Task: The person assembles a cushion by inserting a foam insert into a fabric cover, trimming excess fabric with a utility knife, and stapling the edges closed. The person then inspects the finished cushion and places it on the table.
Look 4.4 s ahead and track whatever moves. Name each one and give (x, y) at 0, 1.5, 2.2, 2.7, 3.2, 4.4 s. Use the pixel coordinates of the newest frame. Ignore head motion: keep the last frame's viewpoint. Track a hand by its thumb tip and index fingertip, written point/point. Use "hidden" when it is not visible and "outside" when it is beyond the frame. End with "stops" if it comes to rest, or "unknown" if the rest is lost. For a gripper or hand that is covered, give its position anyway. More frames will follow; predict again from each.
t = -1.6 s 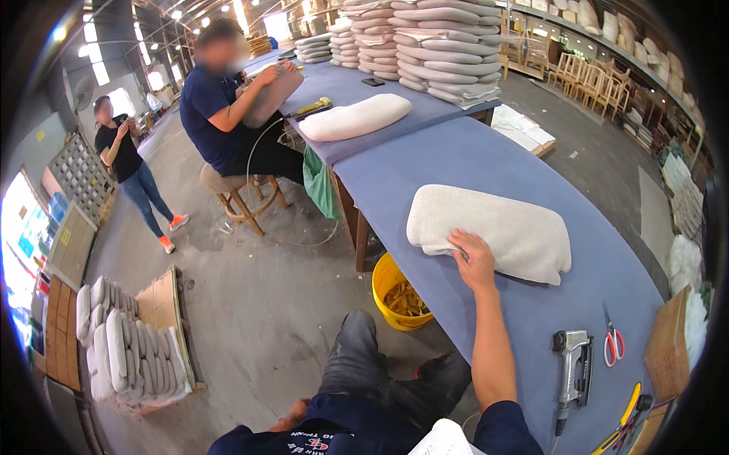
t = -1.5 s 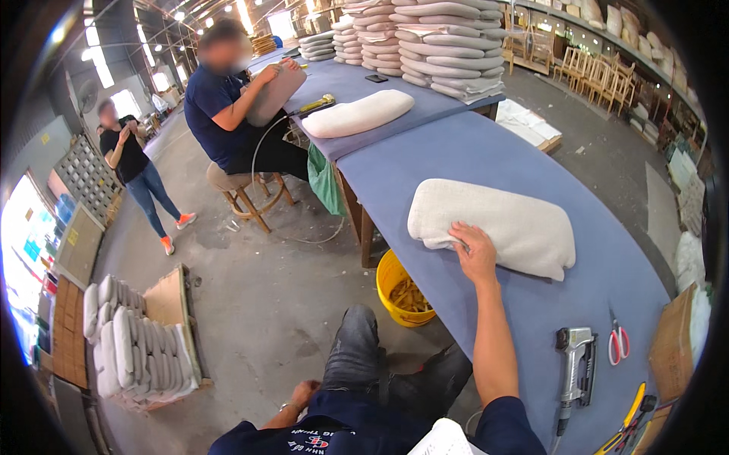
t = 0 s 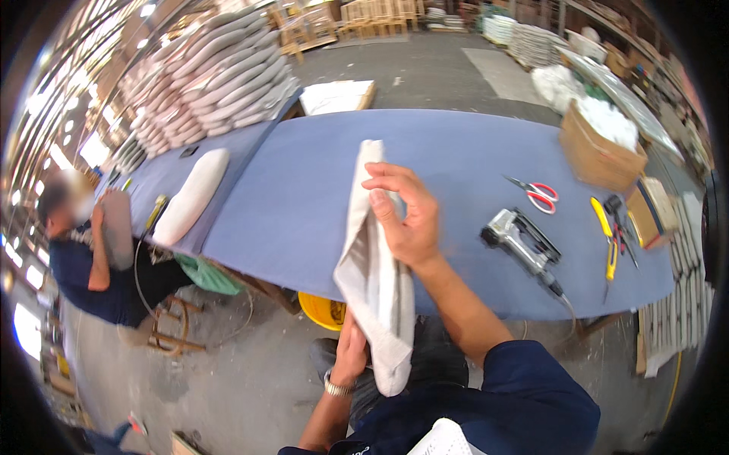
light grey fabric-covered cushion: (376, 267) (396, 280) (404, 263) (434, 261) (439, 271) (393, 273)
yellow and black utility knife: (600, 216) (600, 216) (552, 140) (548, 138) (543, 135) (463, 141)
left hand: (358, 346)/(369, 293) (404, 224)/(394, 197) (384, 182)/(379, 171) (405, 167)/(402, 170) (409, 159)/(403, 161) (373, 169)/(352, 171)
right hand: (366, 196)/(367, 185) (586, 187)/(595, 174) (543, 119)/(539, 106) unknown

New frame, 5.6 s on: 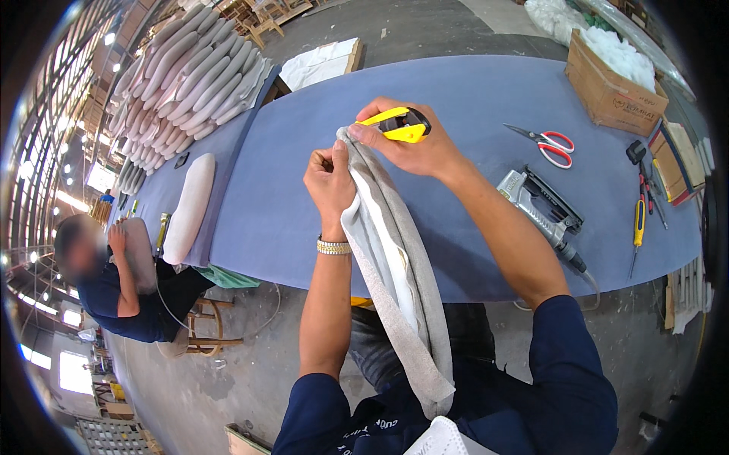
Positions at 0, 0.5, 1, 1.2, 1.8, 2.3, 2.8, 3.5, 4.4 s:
yellow and black utility knife: (393, 124) (403, 139) (406, 156) (408, 161) (438, 201) (451, 235) (448, 237) (427, 183) (456, 228)
left hand: (339, 141)/(344, 158) (348, 136)/(352, 154) (349, 138)/(352, 154) (348, 137)/(351, 154) (342, 130)/(345, 151) (366, 144)/(354, 157) (351, 143)/(352, 156) (343, 160)/(346, 168) (331, 158)/(343, 160)
right hand: (352, 132)/(366, 126) (370, 140)/(373, 131) (377, 148)/(377, 140) (379, 157)/(382, 145) (408, 188)/(405, 175) (423, 216)/(419, 197) (417, 223)/(417, 203) (391, 177)/(396, 164) (424, 211)/(422, 194)

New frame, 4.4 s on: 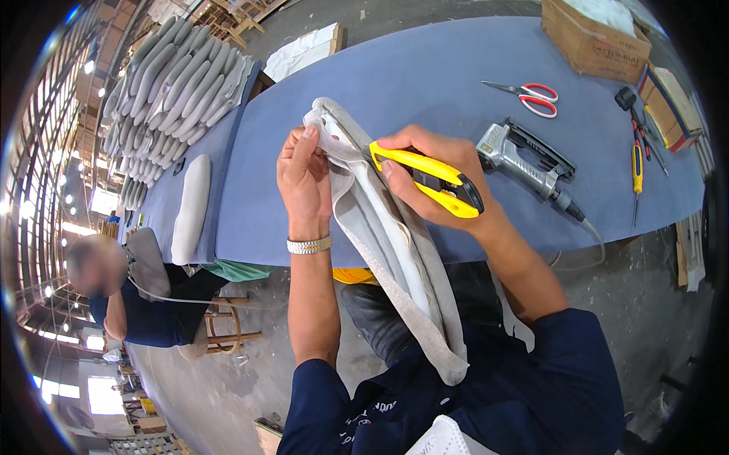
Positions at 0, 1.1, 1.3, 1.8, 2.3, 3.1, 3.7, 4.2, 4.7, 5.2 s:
light grey fabric-covered cushion: (390, 239) (375, 248) (396, 241) (395, 226) (373, 207) (429, 241) (391, 187) (390, 196) (423, 190) (428, 193)
yellow and black utility knife: (427, 179) (454, 261) (469, 240) (479, 230) (430, 149) (460, 186) (425, 244) (431, 257) (522, 228) (503, 189)
left hand: (303, 133)/(315, 133) (299, 91)/(316, 101) (345, 125)/(340, 131) (358, 218)/(348, 200) (393, 186)/(382, 164) (442, 97)/(442, 84) (377, 120)/(360, 125) (399, 123)/(375, 136) (404, 103)/(413, 124) (407, 103)/(417, 126)
right hand: (392, 166)/(387, 151) (420, 246)/(413, 225) (434, 225)/(430, 207) (448, 215)/(445, 191) (388, 132)/(374, 135) (413, 166)/(404, 158) (380, 222)/(380, 202) (388, 247)/(383, 219) (493, 194)/(482, 167) (466, 159)/(468, 137)

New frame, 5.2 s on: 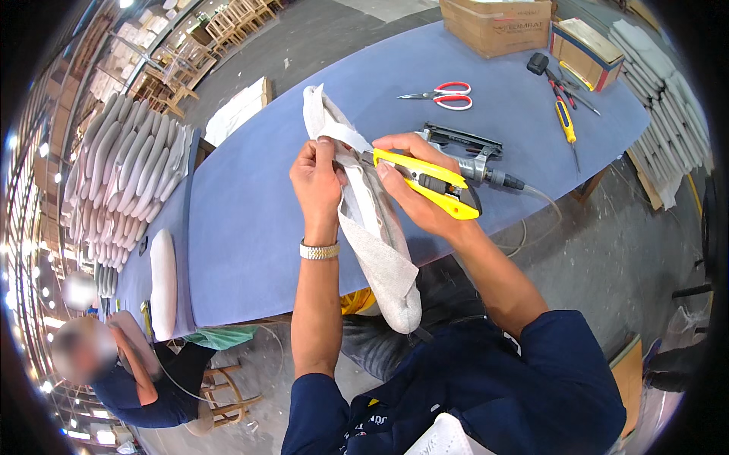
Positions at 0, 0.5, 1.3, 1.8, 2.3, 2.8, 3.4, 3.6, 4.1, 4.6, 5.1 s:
light grey fabric-covered cushion: (364, 210) (364, 211) (360, 212) (350, 200) (350, 206) (310, 187) (317, 182) (330, 180) (329, 185) (315, 203) (313, 199)
yellow and black utility knife: (426, 183) (408, 184) (426, 237) (450, 239) (438, 184) (343, 145) (294, 115) (309, 104) (310, 101) (295, 103) (296, 98)
left hand: (325, 136)/(339, 154) (317, 139)/(330, 160) (308, 141)/(326, 155) (369, 234)/(362, 209) (333, 214)/(330, 203) (293, 187)/(297, 173) (250, 269)/(260, 224) (284, 410)/(361, 372) (301, 432)/(353, 391) (294, 171)/(309, 147) (273, 142)/(273, 123)
right hand: (384, 168)/(381, 148) (371, 173)/(370, 155) (383, 213)/(387, 199) (395, 216)/(396, 200) (411, 164)/(398, 155) (318, 129)/(319, 119) (262, 130)/(256, 121) (275, 112)/(273, 106) (271, 105)/(270, 101) (261, 104)/(259, 106) (264, 100)/(262, 104)

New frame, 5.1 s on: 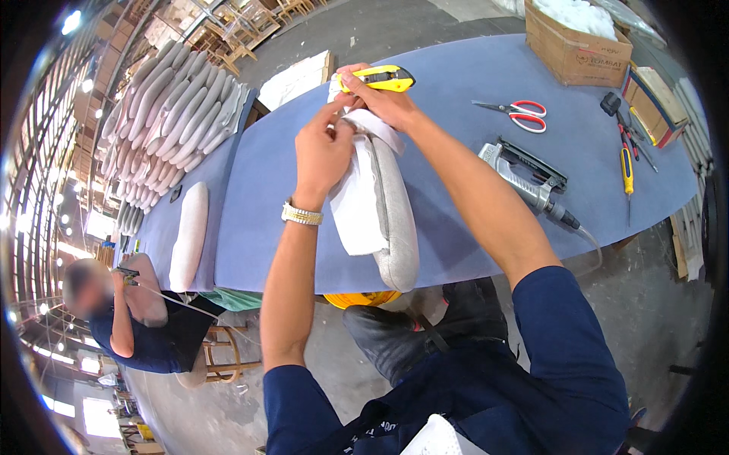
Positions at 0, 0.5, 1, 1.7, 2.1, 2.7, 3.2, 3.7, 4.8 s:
light grey fabric-covered cushion: (374, 188) (369, 185) (368, 187) (374, 190) (383, 183) (388, 180) (391, 182) stops
yellow and black utility knife: (376, 78) (376, 88) (368, 91) (370, 94) (405, 82) (445, 117) (432, 137) (441, 156) (454, 184)
left hand: (345, 119)/(349, 100) (317, 131)/(291, 114) (325, 116)/(324, 125) (375, 129)/(345, 166) (378, 128)/(363, 154) (369, 133)/(370, 161) (373, 132)/(373, 159) (378, 131)/(379, 159) (365, 139)/(372, 165)
right hand: (343, 73)/(337, 77) (342, 81)/(337, 77) (337, 85)/(336, 77) (337, 86)/(337, 79) (378, 64)/(366, 61) (393, 121)/(396, 118) (389, 137)/(398, 127) (407, 144)/(408, 135) (419, 164)/(419, 152)

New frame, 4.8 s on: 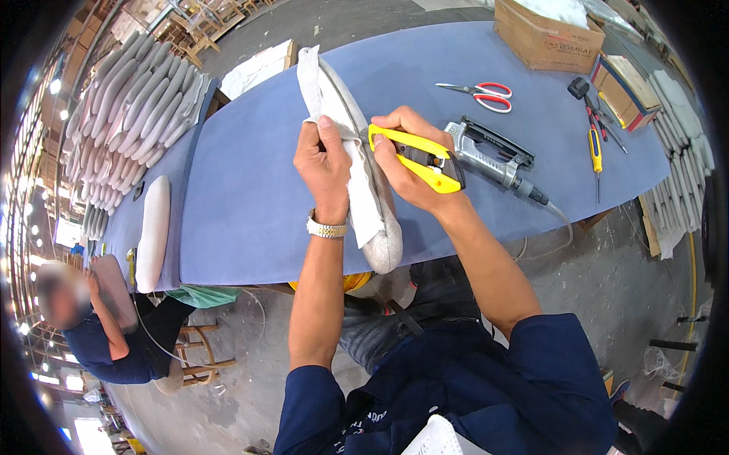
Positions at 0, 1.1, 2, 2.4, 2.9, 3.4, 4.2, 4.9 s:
light grey fabric-covered cushion: (357, 162) (351, 161) (344, 163) (341, 163) (352, 161) (350, 162) (345, 167) (362, 165)
yellow and black utility knife: (417, 158) (439, 229) (421, 227) (412, 231) (435, 188) (427, 199) (440, 253) (463, 248)
left hand: (324, 118)/(331, 145) (306, 124)/(327, 145) (364, 134)/(335, 136) (347, 125)/(337, 136) (329, 140)/(331, 154) (321, 144)/(325, 157) (298, 153)/(305, 166) (315, 119)/(328, 134)
right hand: (380, 140)/(380, 128) (400, 200)/(399, 184) (385, 195)/(384, 178) (376, 198)/(375, 178) (393, 163)/(391, 144) (388, 176)/(389, 164) (397, 225)/(401, 212) (419, 218)/(417, 199)

